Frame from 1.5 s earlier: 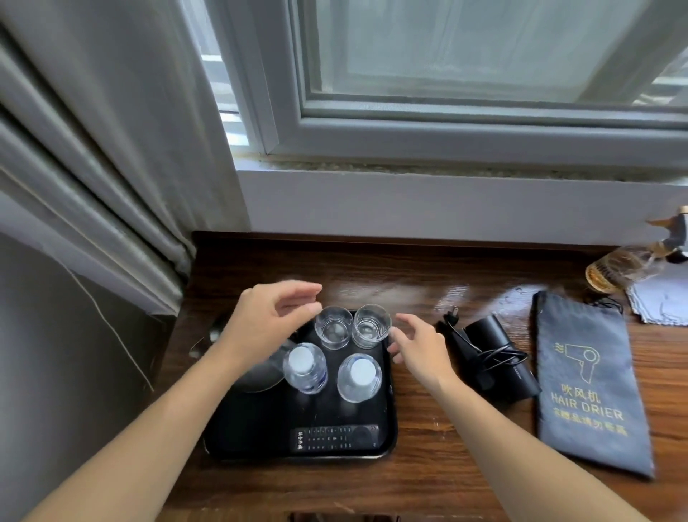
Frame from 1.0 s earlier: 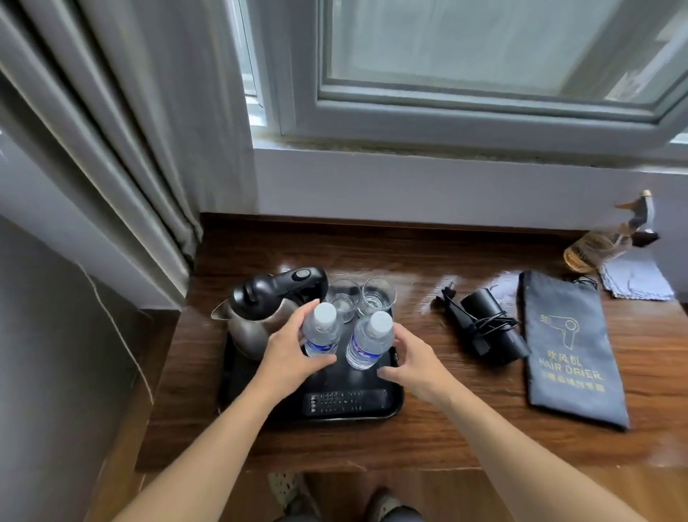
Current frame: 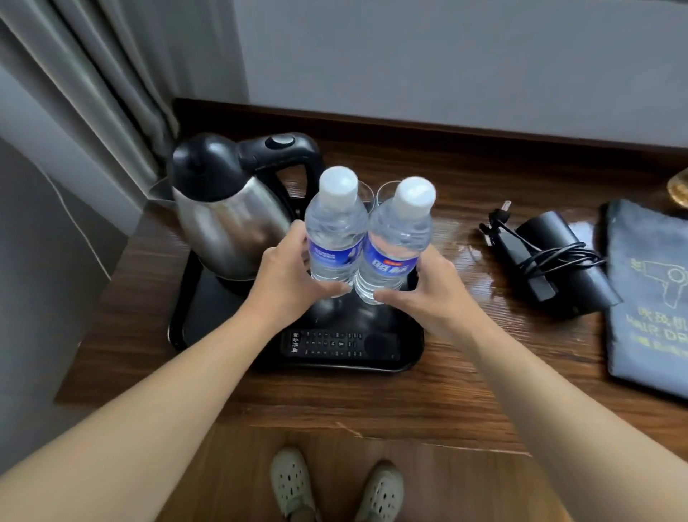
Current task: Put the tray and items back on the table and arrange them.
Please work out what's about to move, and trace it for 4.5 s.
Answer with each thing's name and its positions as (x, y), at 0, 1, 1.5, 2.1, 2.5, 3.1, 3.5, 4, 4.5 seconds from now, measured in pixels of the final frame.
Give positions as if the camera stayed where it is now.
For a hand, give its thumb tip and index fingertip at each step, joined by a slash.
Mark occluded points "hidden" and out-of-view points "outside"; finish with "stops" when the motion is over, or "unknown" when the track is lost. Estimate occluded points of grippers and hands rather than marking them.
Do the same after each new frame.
water bottle with blue label: (335, 235) (337, 238) (339, 235) (350, 215) (350, 219) (355, 224) stops
water bottle with blue label: (394, 243) (394, 246) (396, 244) (406, 229) (407, 229) (415, 236) stops
left hand: (350, 292)/(329, 240) (350, 297)/(337, 248) (351, 295)/(338, 245) (363, 276)/(333, 233) (365, 280)/(338, 233) (368, 287)/(342, 246) (355, 296)/(339, 240) (180, 219)/(65, 116) (226, 273)/(208, 205)
right hand: (374, 295)/(380, 248) (368, 294)/(384, 243) (370, 298)/(379, 257) (381, 279)/(398, 231) (381, 281)/(396, 235) (391, 287)/(400, 246) (399, 292)/(400, 248) (265, 332)/(262, 287) (233, 275)/(279, 197)

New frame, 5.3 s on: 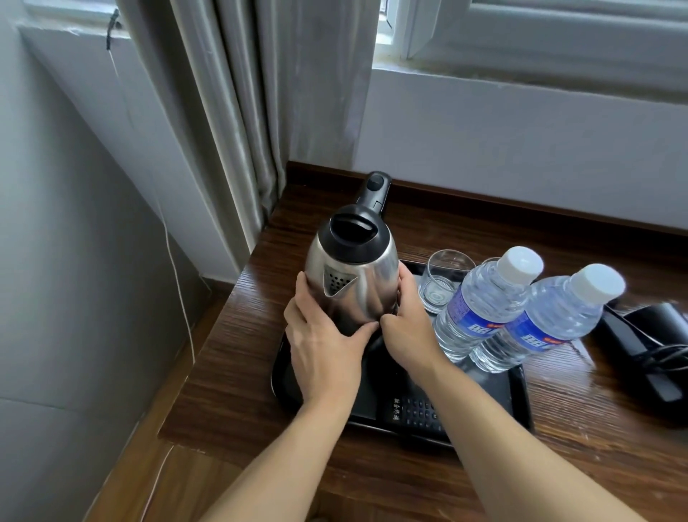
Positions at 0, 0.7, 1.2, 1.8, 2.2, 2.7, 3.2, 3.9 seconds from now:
water bottle with blue label: (484, 305) (484, 305) (484, 305) (461, 280) (418, 227) (393, 203) stops
water bottle with blue label: (546, 320) (546, 320) (546, 320) (519, 292) (468, 235) (439, 213) stops
steel electric kettle: (353, 267) (351, 272) (351, 272) (345, 248) (319, 208) (303, 187) stops
black tray: (400, 361) (400, 361) (406, 359) (394, 335) (363, 286) (346, 261) (346, 256) (343, 245)
left hand: (380, 324)/(301, 274) (369, 354)/(305, 300) (283, 367)/(289, 308) (273, 333)/(284, 284) (256, 284)/(266, 240) (241, 262)/(253, 223) (239, 256)/(252, 221) (290, 281)/(278, 262)
right hand: (384, 330)/(387, 264) (404, 366)/(398, 322) (525, 412)/(517, 363) (498, 392)/(498, 339) (457, 330)/(461, 286) (433, 296)/(434, 249) (430, 288)/(430, 249) (428, 297)/(436, 262)

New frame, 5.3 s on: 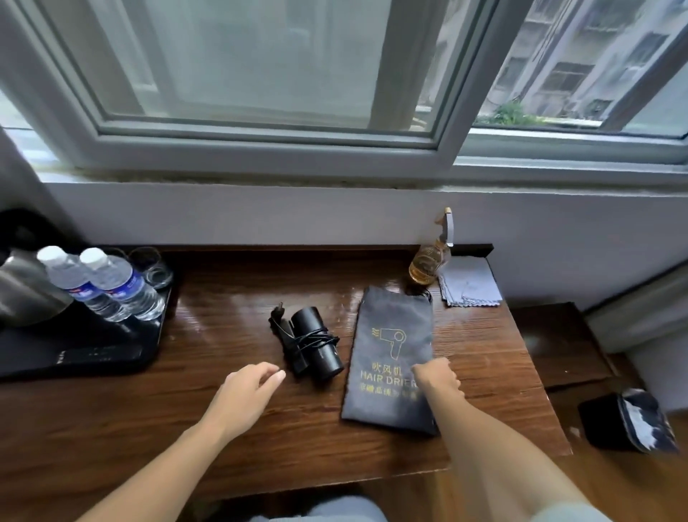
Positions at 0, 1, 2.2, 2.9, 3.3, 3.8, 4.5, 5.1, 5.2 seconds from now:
black hair dryer: (310, 343) (310, 343) (310, 343) (310, 343) (313, 334) (333, 335) (320, 390) (319, 394) (311, 398)
gray drawstring hair dryer bag: (391, 358) (291, 365) (225, 364) (211, 371) (211, 375) (237, 372) (232, 386) (226, 381) (220, 379)
left hand: (280, 372)/(280, 372) (317, 299)/(310, 294) (192, 361)/(191, 367) (175, 356)/(177, 373) (178, 359)/(178, 373) (225, 340)/(216, 360) (261, 362)/(264, 368) (265, 363)/(270, 376) (269, 356)/(266, 372)
right hand: (415, 369)/(436, 369) (283, 373)/(289, 369) (254, 369)/(237, 375) (278, 375)/(309, 319) (291, 364)/(321, 314) (315, 385)/(333, 306) (335, 442)/(320, 358) (338, 444)/(320, 363) (333, 451)/(310, 368)

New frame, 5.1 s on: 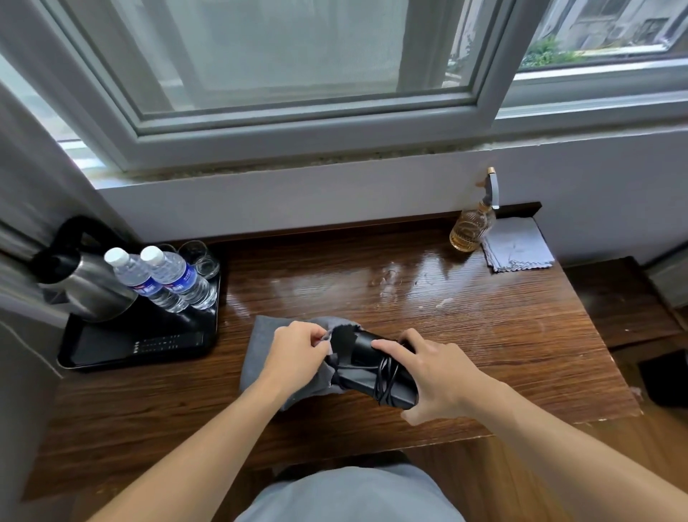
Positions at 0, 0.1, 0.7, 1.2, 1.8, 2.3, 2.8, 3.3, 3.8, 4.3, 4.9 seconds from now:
black hair dryer: (375, 368) (369, 371) (347, 383) (338, 356) (325, 360) (328, 355) (340, 388) (340, 388) (340, 388) (339, 351) (326, 310)
gray drawstring hair dryer bag: (288, 361) (282, 359) (274, 352) (283, 320) (273, 318) (308, 301) (319, 309) (324, 313) (325, 319) (327, 317) (325, 325)
left hand: (322, 341)/(328, 354) (324, 334)/(323, 350) (332, 335)/(317, 345) (309, 345)/(319, 330) (308, 357)/(323, 338) (307, 359)/(300, 350) (300, 378)/(303, 375) (298, 383)/(299, 371) (303, 394)/(308, 403) (301, 356)/(306, 372) (272, 318)/(278, 330)
right hand: (401, 414)/(375, 338) (398, 421)/(366, 344) (379, 425)/(341, 354) (338, 394)/(349, 319) (314, 386)/(339, 309) (308, 363)/(354, 332) (346, 375)/(354, 354) (383, 371)/(379, 356) (383, 375)/(372, 366) (378, 345)/(372, 361) (379, 299)/(374, 318)

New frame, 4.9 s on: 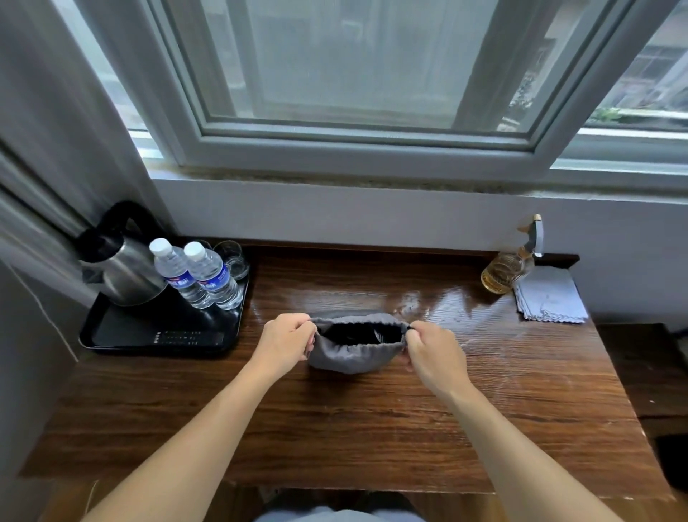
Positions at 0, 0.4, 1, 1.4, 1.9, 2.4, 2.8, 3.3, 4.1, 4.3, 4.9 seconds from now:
black hair dryer: (362, 335) (361, 352) (357, 355) (348, 375) (351, 370) (335, 366) hidden hidden hidden hidden hidden
gray drawstring hair dryer bag: (357, 350) (353, 355) (348, 371) (341, 371) (340, 368) (327, 372) (332, 371) (329, 375) (304, 374) (309, 379) (323, 371)
left hand: (304, 333)/(309, 347) (322, 356)/(309, 351) (305, 363)/(314, 357) (315, 391)/(314, 368) (315, 362)/(317, 357) (311, 349)/(322, 360) (311, 349)/(321, 359) (318, 343)/(323, 356) (332, 394)/(322, 342) (315, 408)/(300, 348) (268, 384)/(280, 376)
right hand: (415, 332)/(407, 350) (406, 354)/(397, 371) (405, 358)/(402, 381) (388, 370)/(385, 392) (374, 372)/(387, 375) (334, 383)/(333, 349) (327, 360)/(325, 353) (340, 348)/(337, 354) (333, 367)/(339, 372) (343, 347)/(346, 360) (365, 334)/(362, 340)

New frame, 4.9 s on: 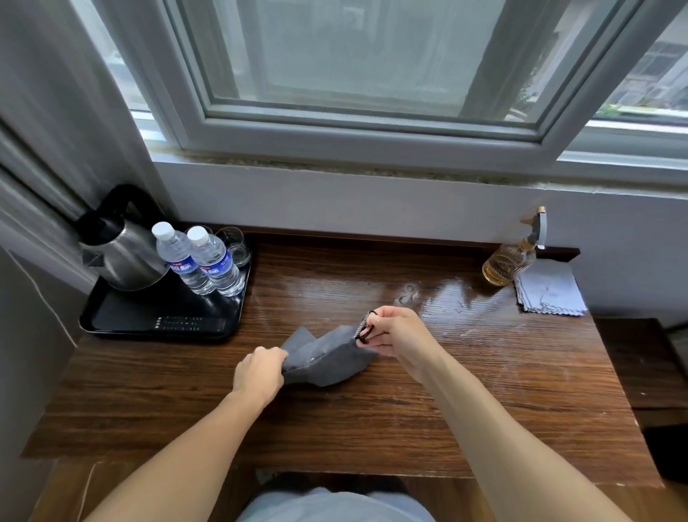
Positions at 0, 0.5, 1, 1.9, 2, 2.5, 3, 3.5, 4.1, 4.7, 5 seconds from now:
black hair dryer: hidden (366, 342) (373, 340) (373, 340) (373, 340) hidden hidden hidden (348, 350) (356, 350) (363, 342)
gray drawstring hair dryer bag: (326, 357) (320, 339) (303, 347) (306, 346) (303, 345) (303, 344) (303, 350) (299, 363) (291, 364) (311, 367) (310, 362)
left hand: (271, 370)/(282, 362) (254, 331)/(264, 323) (372, 352)/(374, 329) (322, 312)/(335, 306) (320, 315)/(332, 306) (311, 313)/(322, 305) (308, 314)/(323, 311) (299, 364)/(321, 331) (299, 378)/(310, 339) (261, 370)/(272, 365) (259, 349)/(263, 341)
right hand: (369, 321)/(366, 327) (372, 331)/(368, 332) (370, 322)/(352, 323) (344, 358)/(346, 350) (343, 362)/(344, 358) (329, 362)/(326, 362) (321, 362)/(323, 366) (331, 368)/(336, 375) (338, 375)/(339, 358) (354, 367)/(354, 361) (359, 360)/(357, 348)

